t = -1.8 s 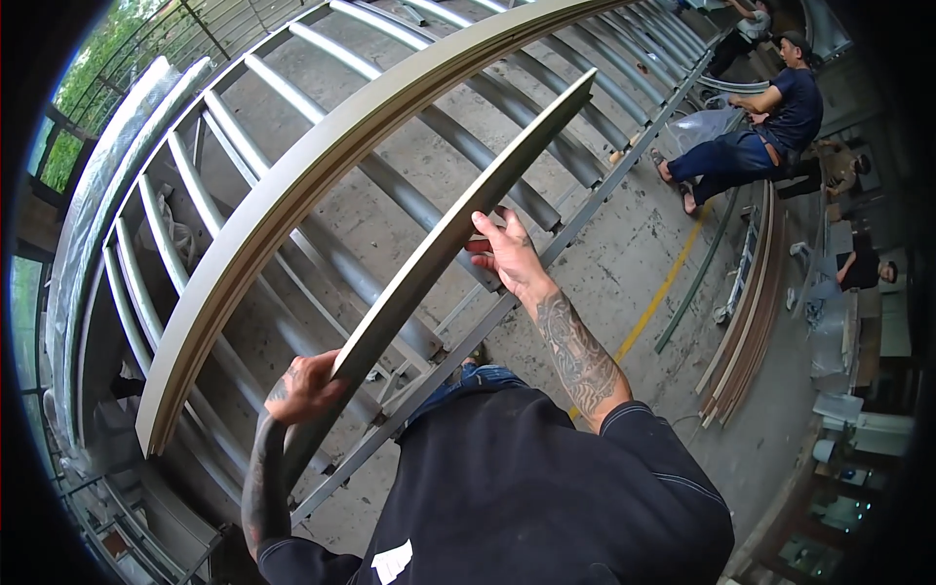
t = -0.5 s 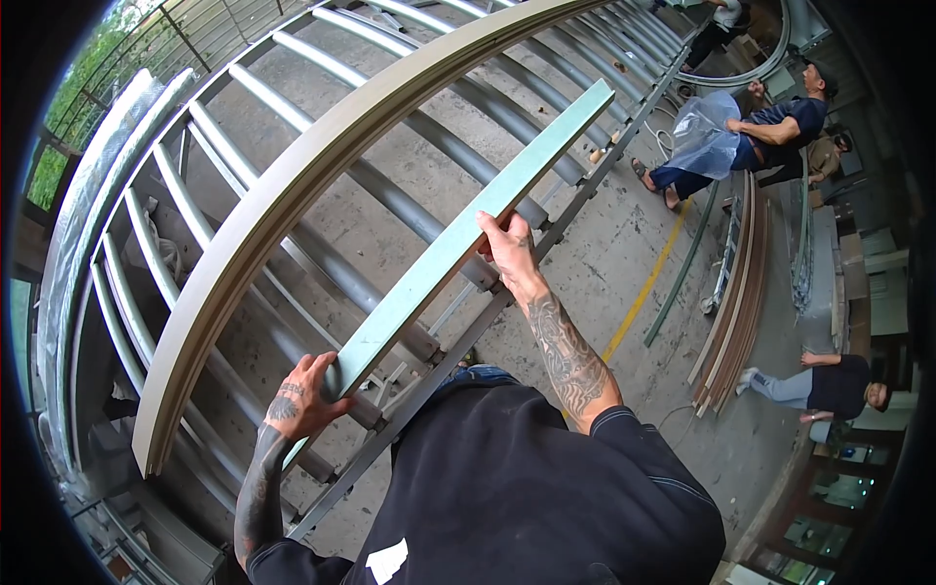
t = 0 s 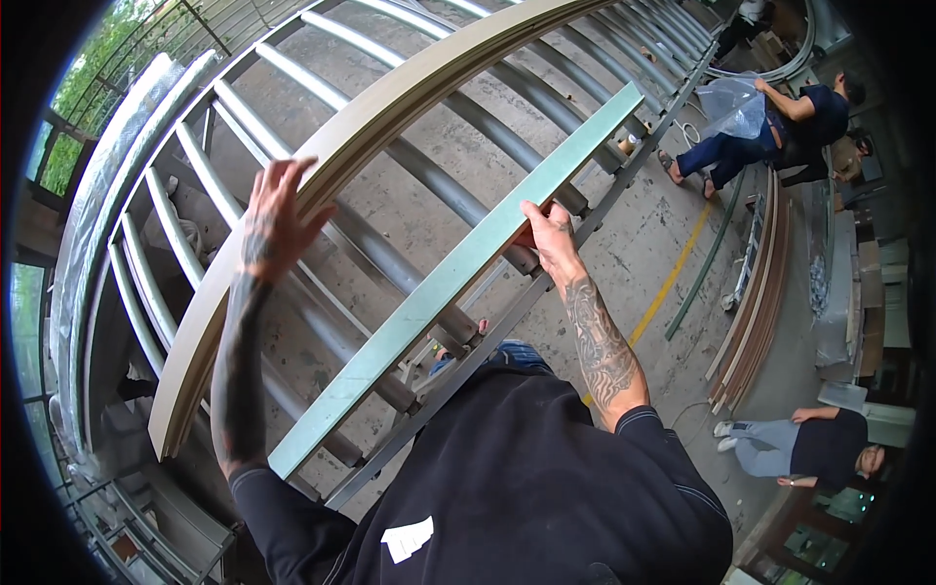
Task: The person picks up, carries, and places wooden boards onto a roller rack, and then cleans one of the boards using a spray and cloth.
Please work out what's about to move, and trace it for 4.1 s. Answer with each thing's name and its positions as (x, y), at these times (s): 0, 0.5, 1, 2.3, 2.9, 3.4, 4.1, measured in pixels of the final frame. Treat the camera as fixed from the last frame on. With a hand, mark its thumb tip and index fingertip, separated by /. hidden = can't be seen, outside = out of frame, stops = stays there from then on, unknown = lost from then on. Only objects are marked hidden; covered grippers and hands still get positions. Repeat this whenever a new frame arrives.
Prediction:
flat beige board with green backing: (461, 271) (464, 258) (474, 241) (554, 144) stops
left hand: (328, 215)/(314, 162) (313, 190)/(297, 150) (307, 193)/(288, 167) (496, 32)/(477, 13) (487, 30)/(473, 9) (449, 21)/(440, 5) (494, 30)/(481, 7)
right hand: (523, 202)/(520, 201) (509, 210)/(505, 213) (502, 212)/(503, 216) (589, 162)/(595, 157) (576, 161)/(582, 156) (563, 163)/(568, 157) (568, 163)/(574, 158)

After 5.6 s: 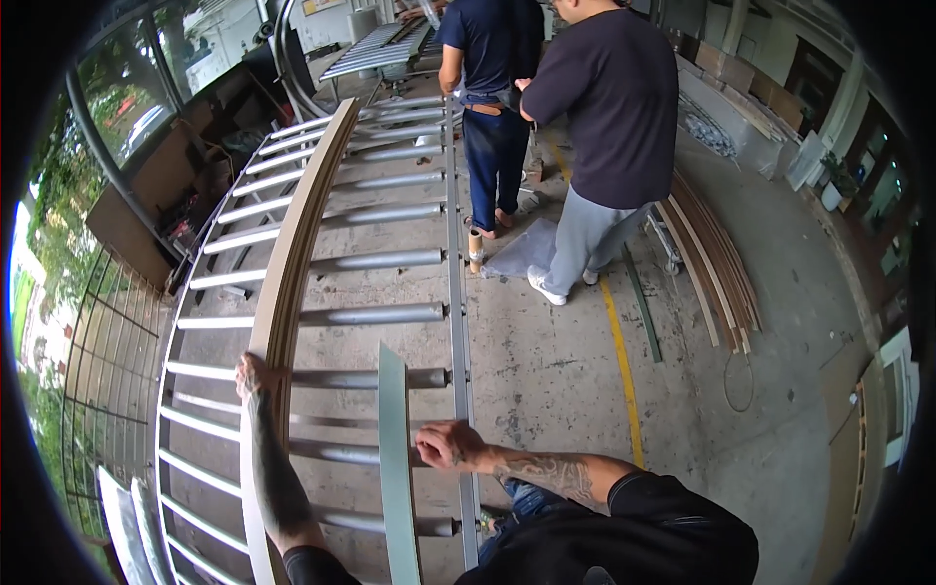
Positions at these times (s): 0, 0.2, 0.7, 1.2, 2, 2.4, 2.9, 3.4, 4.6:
left hand: (278, 378)/(243, 364) (280, 369)/(248, 354) (280, 366)/(250, 357) (283, 361)/(260, 354) (284, 341)/(261, 333) (398, 547)/(368, 525) outside outside unknown
right hand: (419, 448)/(420, 445) (423, 441)/(423, 439) (427, 440)/(429, 438) (429, 436)/(432, 436) (425, 417)/(428, 413) (420, 393)/(418, 388) (490, 459)/(493, 451) outside/(582, 577) outside

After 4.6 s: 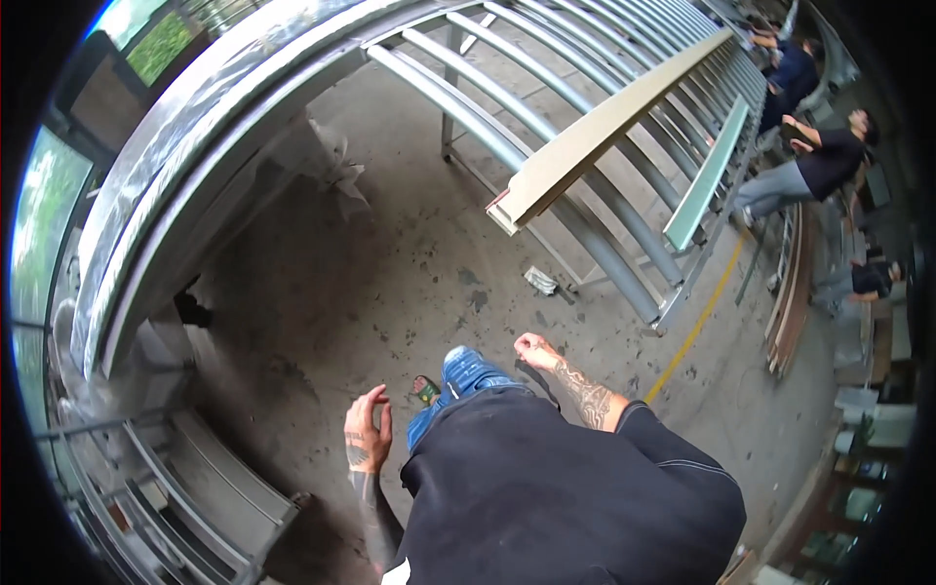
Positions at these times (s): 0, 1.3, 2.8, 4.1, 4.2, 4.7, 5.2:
long grooved beige door-frame board: (636, 102) (662, 62) (661, 82) (651, 26) (653, 29) (655, 45) (680, 84)
left hand: (384, 407)/(383, 389) (400, 60)/(407, 46) (404, 73)/(411, 63) (406, 75)/(409, 71) (406, 75)/(408, 72) (405, 59)/(408, 61) (540, 187)/(556, 193)
right hand: (517, 342)/(519, 344) (569, 212)/(618, 201) (595, 237)/(624, 239) (552, 204)/(604, 214) (550, 201)/(601, 211) (538, 263)/(584, 281) (460, 426)/(476, 435)

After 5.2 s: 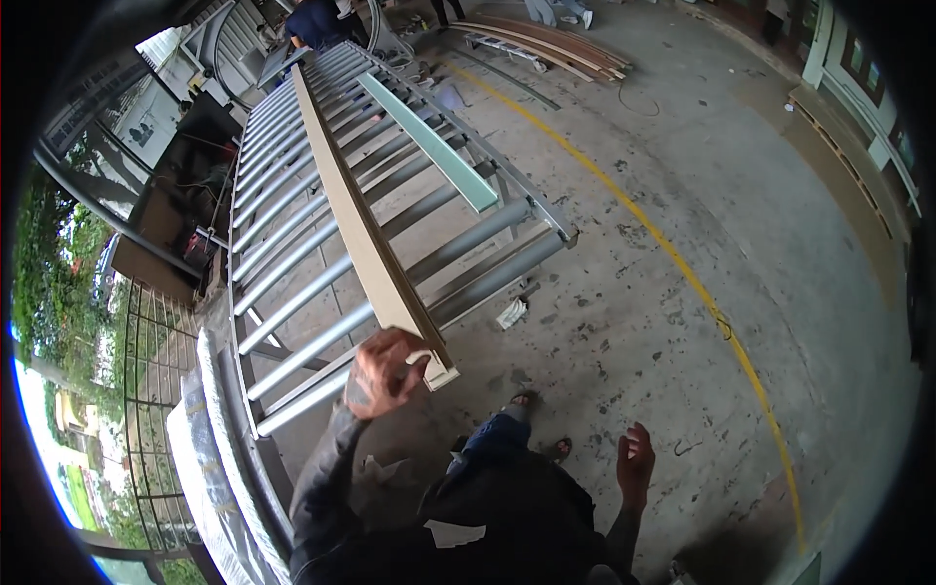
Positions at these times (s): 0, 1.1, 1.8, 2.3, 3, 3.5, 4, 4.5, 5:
flat beige board with green backing: (417, 132) (424, 125) (477, 114) (486, 172) (497, 120) (483, 124) (455, 177) (428, 179) (429, 182)
long grooved beige door-frame board: (336, 183) (324, 166) stops
left hand: (418, 358)/(425, 346) (452, 160)/(450, 155) (527, 175)/(527, 158) (511, 222)/(521, 190) (473, 148)/(486, 121) (457, 154)/(473, 119) (430, 195)/(452, 157) (427, 220)/(444, 187) (472, 250)/(473, 224)
right hand: (623, 439)/(636, 424) (640, 228)/(634, 215) (513, 126)/(497, 118) (437, 175)/(423, 171) (403, 125)/(406, 140) (412, 67)/(401, 74) (376, 135)/(370, 139) (373, 162)/(379, 170) (388, 179)/(409, 184)

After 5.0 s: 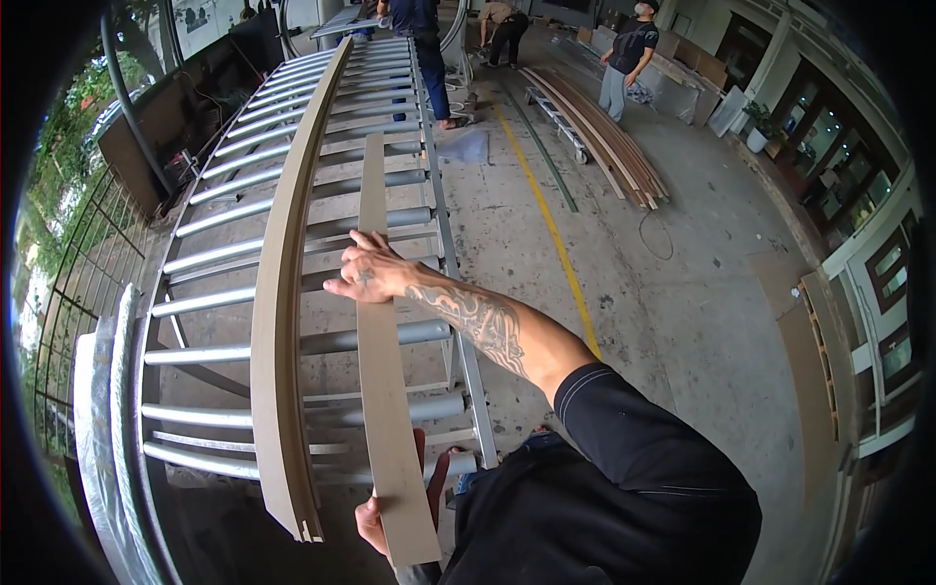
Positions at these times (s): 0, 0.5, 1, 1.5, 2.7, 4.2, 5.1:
flat beige board with green backing: (376, 314) (399, 308) (381, 308) (388, 296) stops
left hand: (368, 503)/(390, 438) (418, 493)/(405, 473) (405, 500)/(386, 487) (434, 497)/(385, 483) (308, 450)/(276, 448) (281, 399)/(241, 362) (493, 322)/(492, 297)
right hand: (333, 286)/(359, 288) (355, 332)/(389, 323) (353, 330)/(358, 310) (471, 308)/(473, 291) (609, 367)/(606, 372) (578, 415)/(578, 420) (589, 405)/(588, 411)

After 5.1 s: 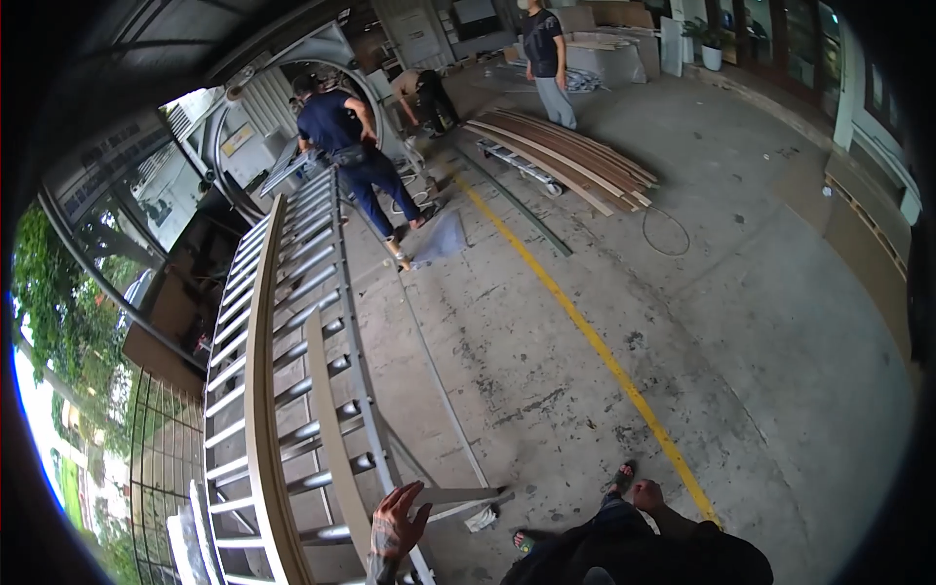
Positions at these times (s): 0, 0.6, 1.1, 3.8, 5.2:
left hand: (431, 506)/(422, 485) (547, 460)/(535, 457) (604, 289)/(598, 294) (597, 93)/(598, 99) (523, 90)/(527, 91)
right hand: (630, 486)/(633, 491) (709, 409)/(707, 417) (742, 352)/(740, 358) (633, 90)/(634, 91) (529, 66)/(531, 67)

